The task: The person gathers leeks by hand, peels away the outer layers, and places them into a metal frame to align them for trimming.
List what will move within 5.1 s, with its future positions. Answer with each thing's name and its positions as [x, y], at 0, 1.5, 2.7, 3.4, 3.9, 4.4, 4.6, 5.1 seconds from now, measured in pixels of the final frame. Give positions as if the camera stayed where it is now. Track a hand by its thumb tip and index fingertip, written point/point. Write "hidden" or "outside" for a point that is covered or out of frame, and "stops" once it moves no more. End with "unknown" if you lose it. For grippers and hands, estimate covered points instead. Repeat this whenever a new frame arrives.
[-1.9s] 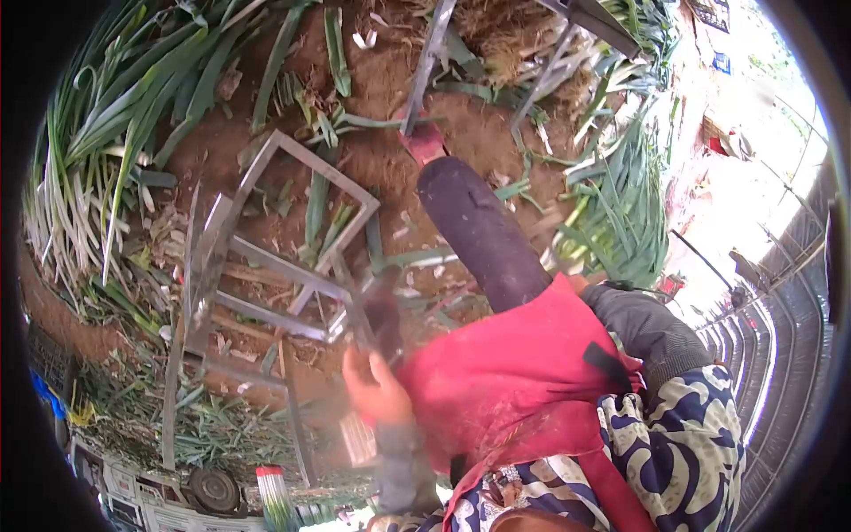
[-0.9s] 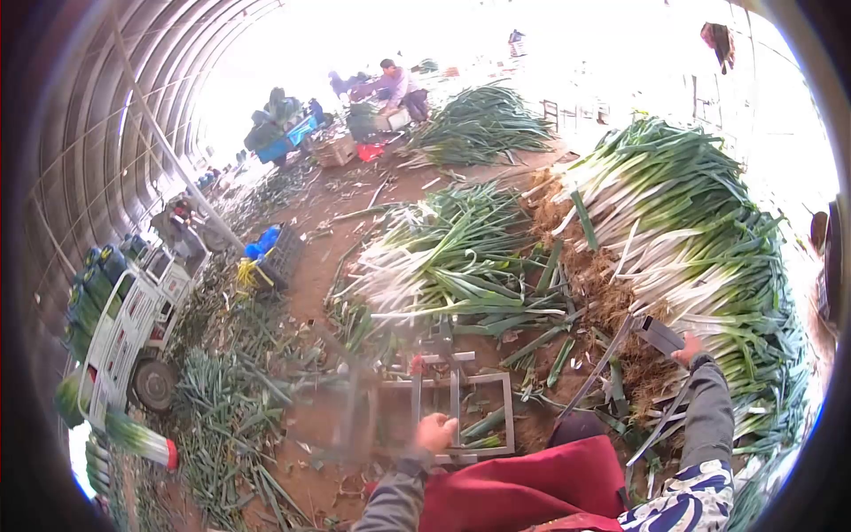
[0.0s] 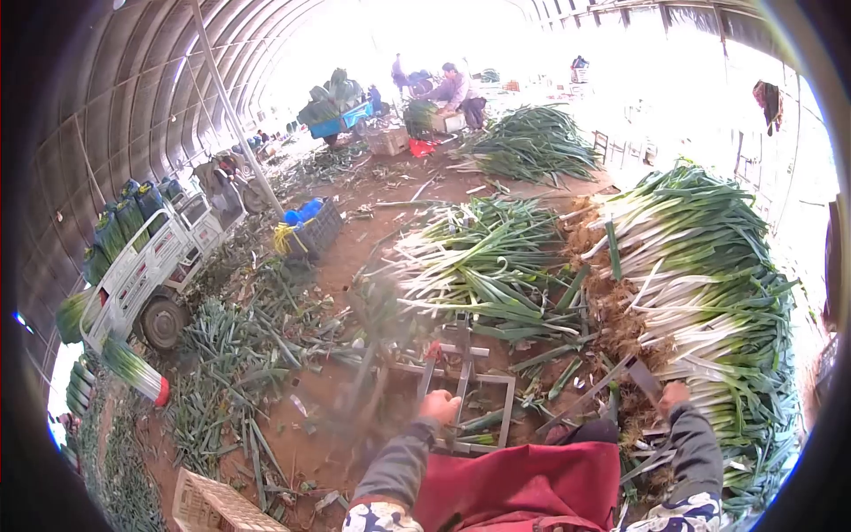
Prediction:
metal leek-aligning frame: [481, 396] [479, 397] [473, 401] [469, 397] [462, 396] [462, 396] [461, 394] [455, 399]
right hand: [658, 399]/[664, 400] [622, 374]/[627, 377] [622, 375]/[624, 376] [587, 393]/[592, 396] [566, 392]/[572, 395] [574, 390]/[578, 394] [575, 391]/[578, 393] [581, 382]/[584, 384]

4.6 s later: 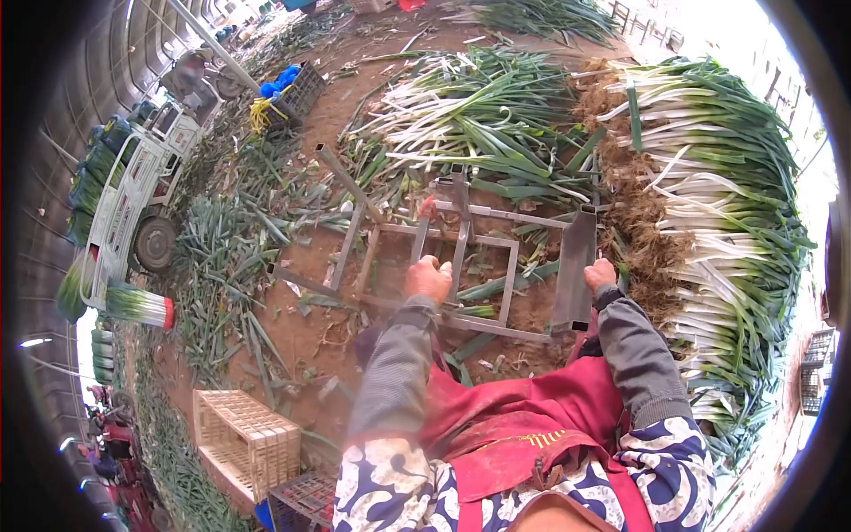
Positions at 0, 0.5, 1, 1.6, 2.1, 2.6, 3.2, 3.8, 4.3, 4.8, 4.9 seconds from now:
left hand: [448, 267]/[434, 267] [448, 266]/[438, 268] [446, 270]/[446, 267] [443, 270]/[439, 270] [448, 270]/[440, 272] [448, 267]/[441, 271] [441, 280]/[432, 274] [439, 270]/[435, 264] [449, 269]/[444, 263] [433, 302]/[445, 309] [457, 331]/[447, 320]

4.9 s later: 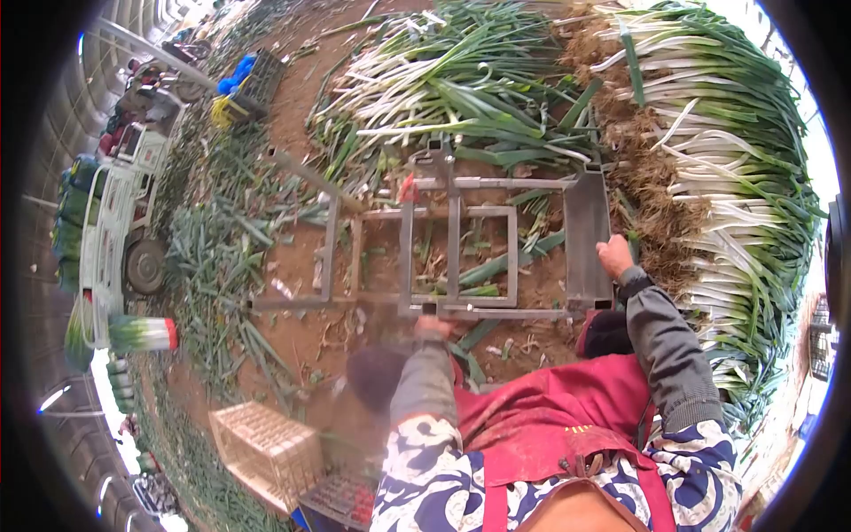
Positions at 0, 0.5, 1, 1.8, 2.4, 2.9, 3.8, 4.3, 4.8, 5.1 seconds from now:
metal leek-aligning frame: [453, 247] [461, 233] [460, 211] [453, 185] stops
single long leek: hidden hidden hidden hidden hidden hidden [761, 255] [750, 277] [751, 293] [746, 295]
small bunch of leeks: hidden hidden hidden hidden [725, 334] [727, 246] [764, 273] [752, 287] [751, 299] [747, 301]
left hand: [458, 323]/[445, 311] [443, 282]/[448, 280] [451, 265]/[460, 266] [564, 344]/[558, 345] [644, 273]/[640, 269] [626, 258]/[630, 248] [653, 249]/[656, 237] [739, 297]/[734, 302] [744, 319]/[741, 316] [736, 324]/[736, 320]
right hand: [599, 251]/[603, 250] [605, 218]/[606, 223] [623, 201]/[625, 204] [585, 443]/[582, 445] [655, 395]/[652, 394] [741, 232]/[735, 237] [773, 268]/[765, 262] [756, 294]/[749, 286] [756, 319]/[746, 308] [758, 339]/[752, 326]

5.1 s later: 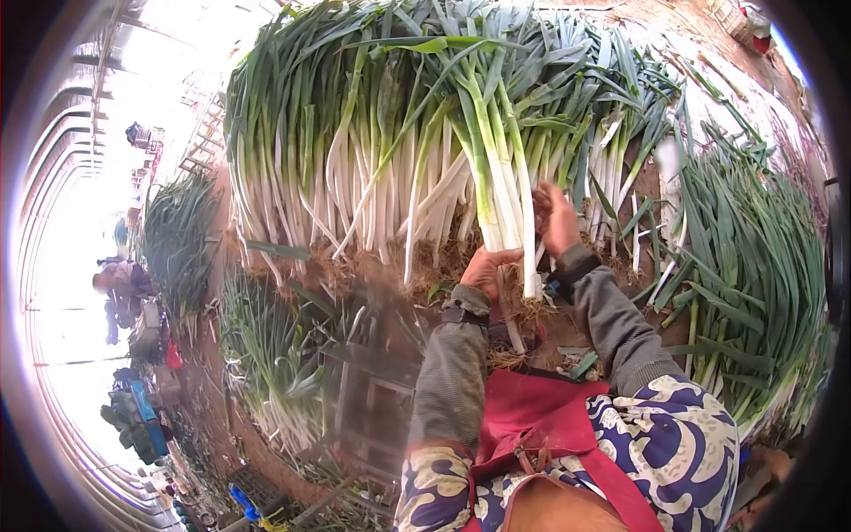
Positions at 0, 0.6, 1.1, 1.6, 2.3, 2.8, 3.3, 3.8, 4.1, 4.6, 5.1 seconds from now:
single long leek: [489, 219] [490, 229] [484, 224] [491, 234] [478, 259] [493, 332] [427, 459] [419, 499] [434, 497] [421, 512] [427, 528]
small bunch of leeks: [511, 173] [513, 174] [509, 180] [528, 229] [530, 226] [499, 219] stops
peeled outer leek leaf: hidden hidden hidden hidden hidden [527, 251] [427, 390] [367, 433] [414, 475] [386, 479] [404, 495]
left hand: [518, 252]/[519, 234] [510, 249]/[515, 253] [503, 251]/[511, 256] [504, 251]/[517, 253] [477, 285]/[480, 276] [492, 369]/[492, 356] [405, 410]/[418, 394] [359, 435]/[366, 427] [355, 453]/[359, 445] [339, 477]/[344, 469] [342, 482]/[350, 470]
right hand: [554, 185]/[539, 183] [503, 213]/[504, 205] [502, 222]/[494, 219] [528, 279]/[517, 281] [533, 296]/[520, 302] [508, 279]/[500, 277] [426, 448]/[414, 427] [383, 467]/[373, 453] [417, 502]/[417, 498] [416, 510]/[411, 498] [413, 508]/[417, 504]

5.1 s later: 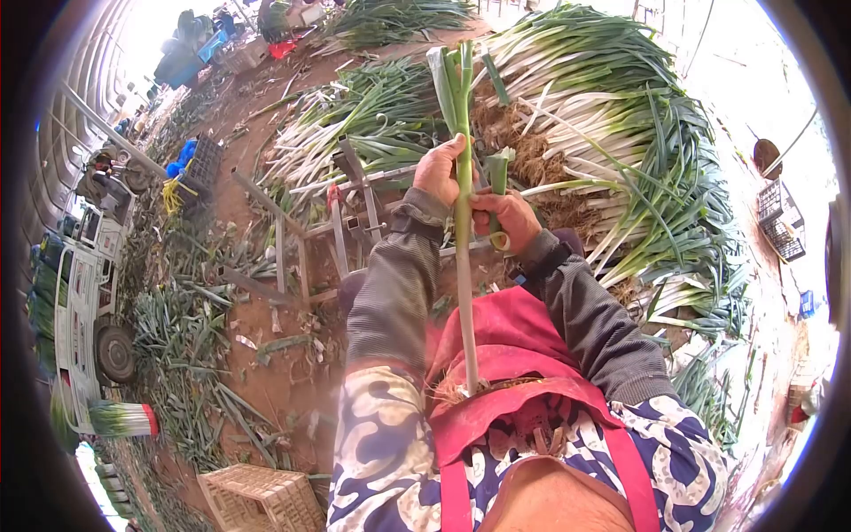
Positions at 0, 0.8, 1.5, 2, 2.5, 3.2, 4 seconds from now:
single long leek: [463, 219] [412, 223] [310, 199] [367, 261] [398, 244] stops
peeled outer leek leaf: [499, 180] [570, 190] hidden hidden hidden hidden hidden
left hand: [457, 134]/[469, 140] [391, 139]/[407, 137] [252, 189]/[264, 179] [319, 282]/[328, 280] [323, 216]/[327, 212] [534, 206]/[526, 196] [553, 210]/[549, 209]
right hand: [475, 200]/[473, 206] [575, 173]/[565, 176] [424, 229]/[417, 221] [443, 239]/[437, 235] [496, 172]/[494, 162] [591, 300]/[599, 308] [599, 254]/[609, 259]

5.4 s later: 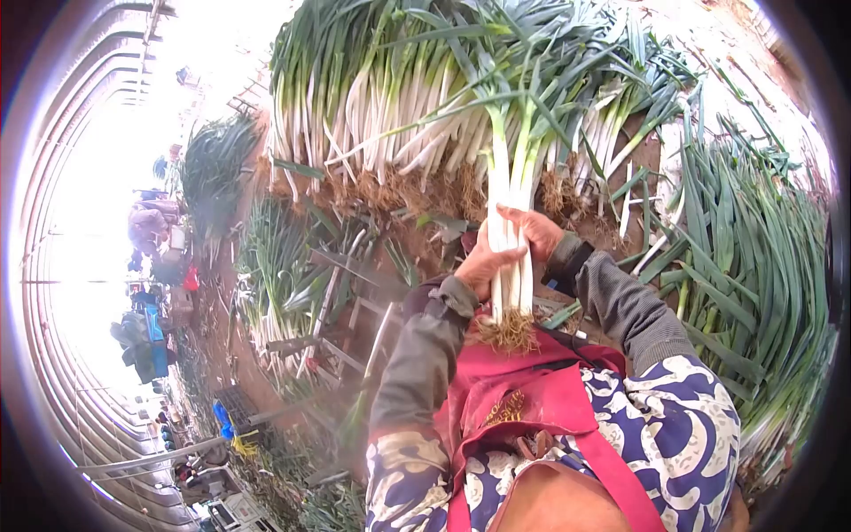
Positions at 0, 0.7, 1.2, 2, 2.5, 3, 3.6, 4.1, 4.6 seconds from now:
single long leek: [370, 370] [370, 370] [370, 370] [370, 370] [360, 384] [369, 369] [382, 374] stops
small bunch of leeks: [512, 186] [401, 358] [262, 382] [353, 371] [358, 348] [358, 348] [351, 354] [359, 347] [359, 347]
left hand: [521, 249]/[507, 218] [383, 507]/[372, 411] [352, 448]/[298, 420] [354, 416]/[348, 415] [364, 391]/[351, 383] [362, 381]/[358, 379] [340, 379]/[329, 373] [346, 383]/[345, 378] [365, 379]/[361, 374]
right hand: [499, 208]/[492, 216] [410, 361]/[369, 355] [243, 433]/[232, 416] [348, 364]/[343, 361] [373, 348]/[361, 346] [382, 341]/[374, 338] [350, 336]/[342, 334] [370, 338]/[365, 335] [377, 340]/[376, 334]

